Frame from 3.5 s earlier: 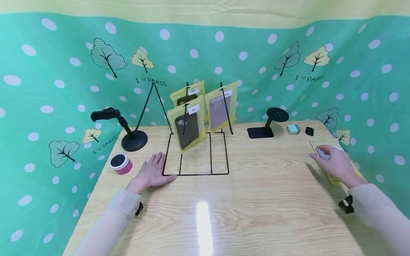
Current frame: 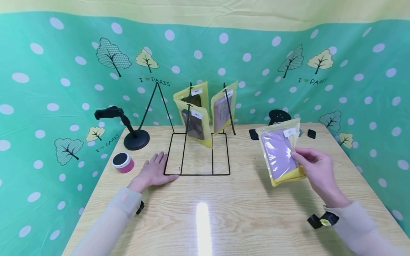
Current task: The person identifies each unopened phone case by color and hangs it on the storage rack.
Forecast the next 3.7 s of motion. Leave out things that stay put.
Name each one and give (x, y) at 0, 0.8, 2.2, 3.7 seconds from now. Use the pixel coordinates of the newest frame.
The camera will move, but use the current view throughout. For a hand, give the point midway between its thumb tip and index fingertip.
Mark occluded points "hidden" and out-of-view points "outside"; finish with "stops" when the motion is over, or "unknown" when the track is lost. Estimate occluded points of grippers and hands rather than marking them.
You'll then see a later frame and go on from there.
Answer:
purple phone case in yellow-edged pouch: (281, 153) (254, 167) (241, 162) (230, 130)
right hand: (293, 152) (268, 164) (253, 159) (240, 134)

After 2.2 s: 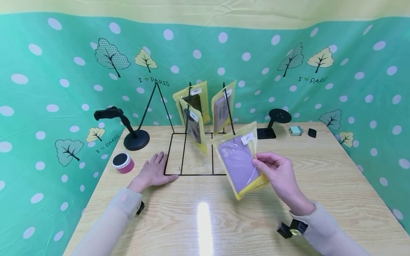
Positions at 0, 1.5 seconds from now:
purple phone case in yellow-edged pouch: (240, 162) (230, 130)
right hand: (253, 159) (240, 134)

